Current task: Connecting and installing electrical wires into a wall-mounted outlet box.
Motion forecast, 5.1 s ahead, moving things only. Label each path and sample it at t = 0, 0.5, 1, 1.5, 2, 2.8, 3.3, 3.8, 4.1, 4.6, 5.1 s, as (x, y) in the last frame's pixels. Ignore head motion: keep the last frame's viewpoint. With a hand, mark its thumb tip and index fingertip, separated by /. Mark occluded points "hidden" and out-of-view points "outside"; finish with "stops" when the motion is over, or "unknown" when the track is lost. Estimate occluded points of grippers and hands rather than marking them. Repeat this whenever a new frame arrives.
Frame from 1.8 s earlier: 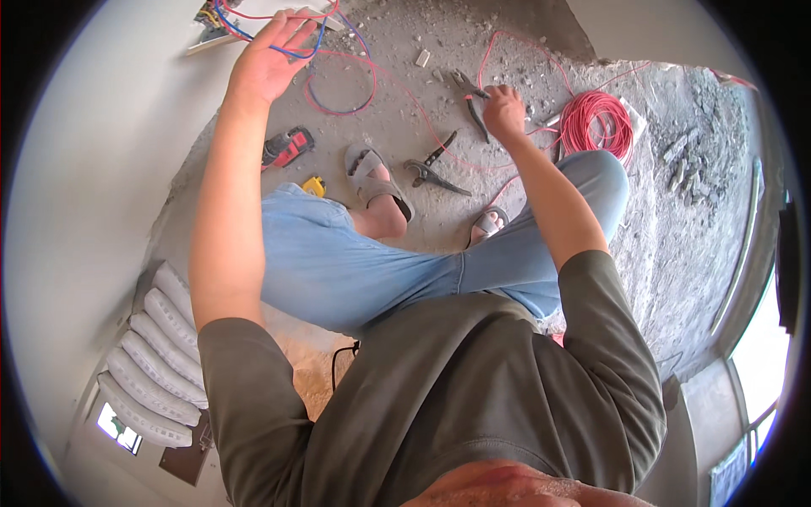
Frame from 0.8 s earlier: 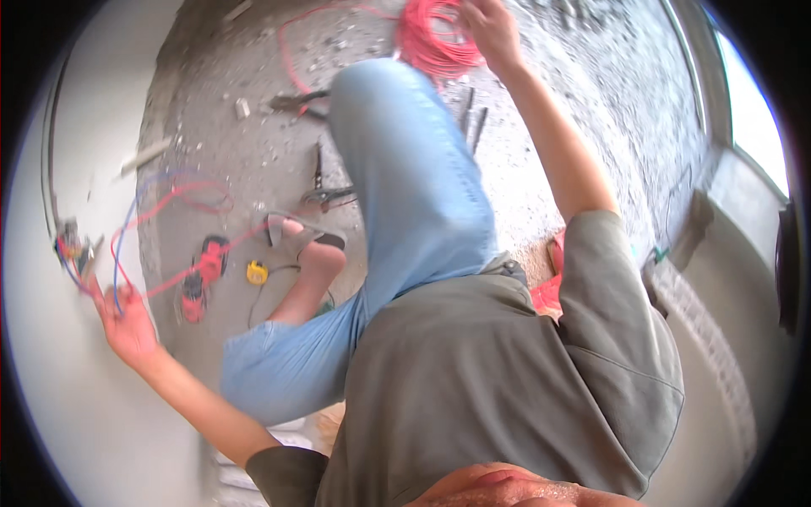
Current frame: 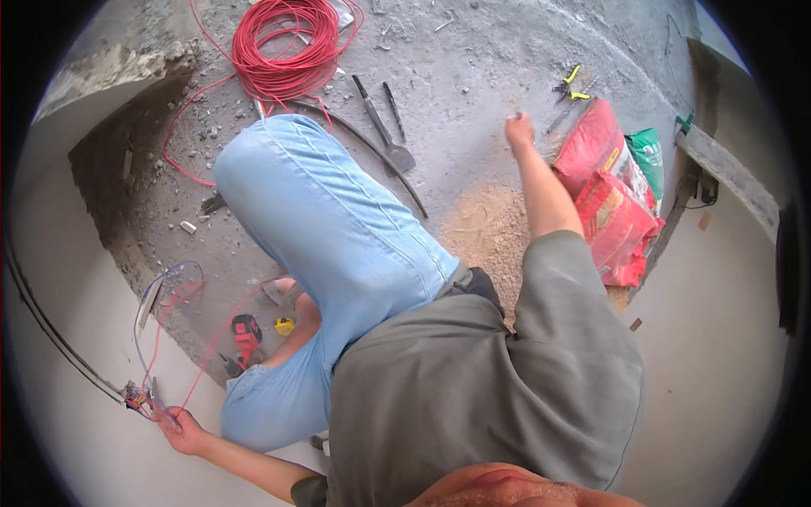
yellow-handled wire strippers: (569, 86) (569, 86) (578, 92) (487, 93) (496, 90) (156, 379) (164, 396) stops
bunch of long red and blue wires: (158, 323) (178, 360) (174, 350) (187, 348) (202, 342) (198, 376) (199, 392) stops
left hand: (157, 425)/(148, 417) (153, 425)/(150, 421) (152, 426)/(147, 415) (150, 420)/(151, 419) (173, 387)/(166, 381) (169, 399)/(167, 396) stops
right hand: (510, 117)/(519, 113) (558, 95)/(566, 93) (563, 95)/(565, 92) (502, 109)/(505, 81) (498, 100)/(493, 79) (159, 361)/(153, 353) (173, 381)/(173, 380) stops

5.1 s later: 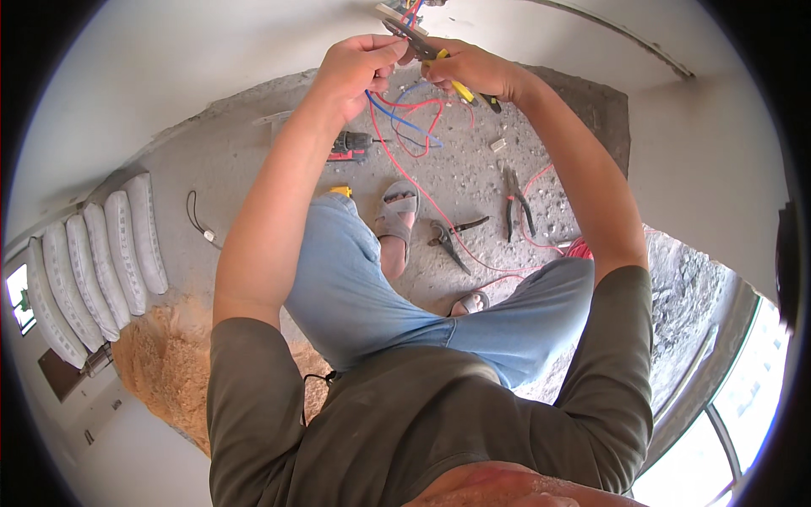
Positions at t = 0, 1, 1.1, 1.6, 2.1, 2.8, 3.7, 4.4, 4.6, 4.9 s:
yellow-handled wire strippers: (436, 61) (453, 71) (453, 70) (444, 60) (465, 59) (443, 49) (431, 47) (440, 52) (435, 52) (426, 48)
bunch of long red and blue wires: (398, 114) (398, 107) (398, 107) (403, 114) (414, 106) (411, 104) (401, 100) (402, 106) stops
left hand: (405, 46)/(404, 47) (393, 36)/(396, 34) (395, 36)/(397, 34) (406, 38)/(403, 35) (413, 25)/(412, 23) (410, 28)/(413, 31) (399, 23)/(400, 25) (409, 29)/(407, 35) (404, 30)/(404, 36) (402, 32)/(400, 37)
right hand: (429, 77)/(407, 59) (444, 84)/(419, 72) (444, 84)/(420, 73) (432, 74)/(407, 58) (451, 74)/(422, 53) (431, 63)/(413, 51) (422, 62)/(406, 56) (421, 61)/(434, 77) (415, 61)/(433, 77) (407, 62)/(427, 72)

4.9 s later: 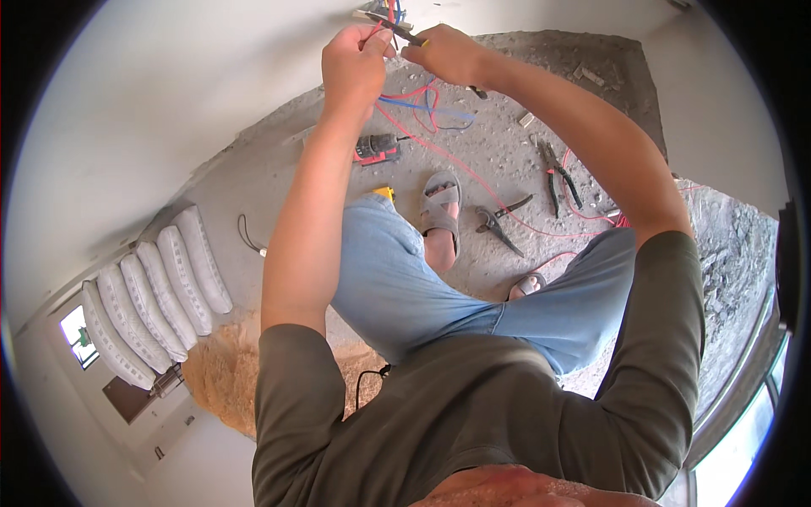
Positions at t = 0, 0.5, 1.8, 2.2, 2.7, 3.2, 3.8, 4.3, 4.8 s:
yellow-handled wire strippers: (416, 41) (424, 45) (420, 47) (413, 43) (408, 39) (412, 39) (655, 192) hidden hidden
bunch of long red and blue wires: (409, 104) (404, 111) (413, 103) (412, 99) (412, 100) (411, 98) (472, 157) (504, 175) (520, 154)
left hand: (386, 32)/(387, 37) (387, 33)/(385, 36) (385, 35)/(390, 42) (375, 33)/(382, 37) (375, 33)/(382, 36) (375, 31)/(384, 35) (503, 115)/(508, 129) (535, 242)/(532, 233) (356, 25)/(367, 37)
right hand: (402, 59)/(425, 64) (410, 61)/(430, 66) (403, 62)/(422, 69) (397, 61)/(416, 67) (399, 62)/(416, 63) (402, 58)/(416, 66) (645, 199)/(647, 187) (585, 305)/(585, 298) (603, 130)/(590, 122)

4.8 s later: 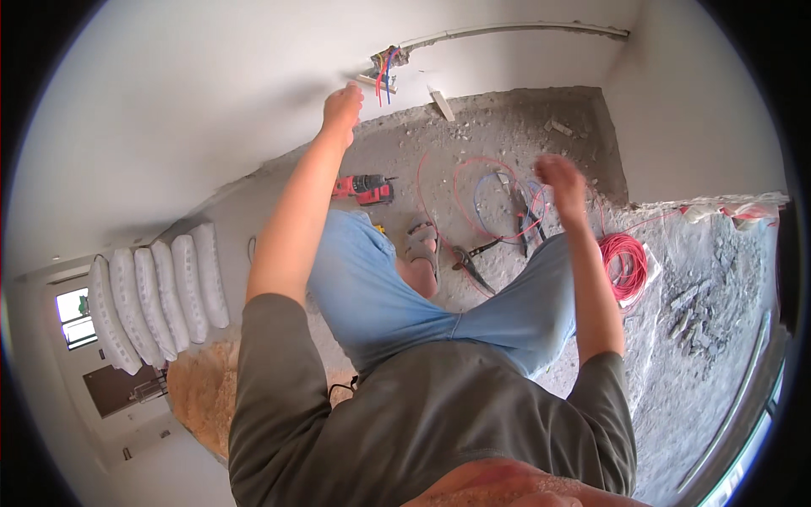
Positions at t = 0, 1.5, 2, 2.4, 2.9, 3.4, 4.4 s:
short red and blue wire ends: (384, 82) (417, 68) (419, 68) (412, 60) (422, 56) (418, 57) (408, 57)
left hand: (358, 86)/(366, 96) (418, 73)/(421, 68) (421, 69)/(428, 66) (419, 67)/(423, 66) (419, 61)/(424, 56) (414, 60)/(420, 57) (401, 59)/(417, 53)
right hand: (549, 165)/(540, 161) (429, 65)/(429, 70) (433, 67)/(442, 54) (435, 75)/(418, 56) (434, 58)/(439, 66) (436, 63)/(432, 50) (424, 62)/(435, 59)

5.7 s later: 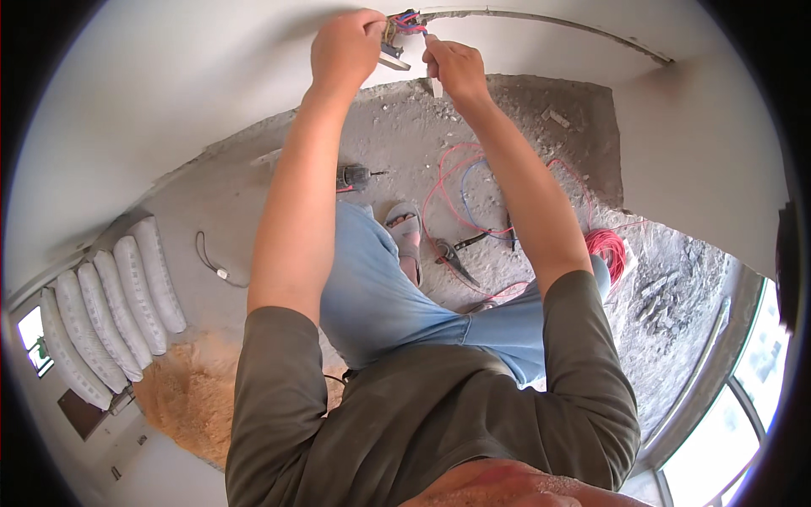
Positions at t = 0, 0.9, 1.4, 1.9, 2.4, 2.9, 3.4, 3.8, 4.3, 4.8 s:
wall outlet faceplate: (393, 60) (398, 60) (394, 59) (391, 59) (390, 59) (402, 60) (392, 60) (376, 53) (387, 54) (399, 60)
left hand: (383, 20)/(382, 21) (399, 29)/(391, 29) (397, 30)/(395, 25) (393, 30)/(386, 25) (393, 29)/(384, 31) (396, 27)/(381, 34) (390, 23)/(376, 33) (363, 19)/(364, 19) (390, 20)/(376, 26) (397, 15)/(379, 28)
right hand: (430, 40)/(426, 64) (414, 34)/(417, 28) (409, 29)/(405, 23) (406, 29)/(402, 25) (409, 33)/(405, 30) (405, 29)/(405, 30) (401, 32)/(408, 32) (406, 39)/(409, 38) (406, 37)/(409, 40) (411, 31)/(420, 36)

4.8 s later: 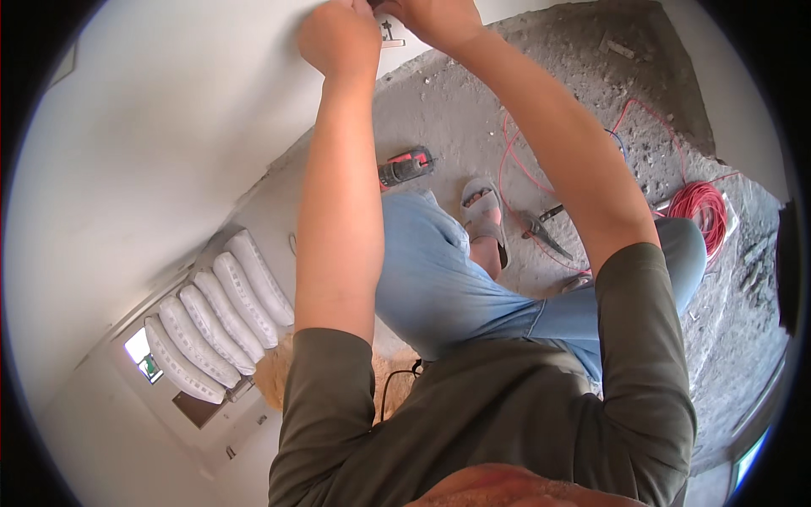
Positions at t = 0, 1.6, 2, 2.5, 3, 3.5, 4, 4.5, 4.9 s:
wall outlet faceplate: (390, 39) hidden (369, 40) (370, 40) (382, 29) (380, 29) (386, 23) (375, 31) (373, 33)
left hand: outside/(350, 17) (362, 14)/(370, 19) (323, 27)/(333, 24) (357, 35)/(361, 34) (343, 24)/(382, 26) (333, 20)/(379, 26) (338, 17)/(377, 24) (332, 19)/(370, 28) (323, 23)/(357, 31)
right hand: (381, 6)/(397, 5) (370, 28)/(362, 12) (397, 20)/(383, 1) (395, 44)/(393, 25) (383, 9)/(381, 2) (387, 13)/(414, 21) (412, 18)/(405, 10) (412, 10)/(411, 4) (408, 25)/(401, 6)

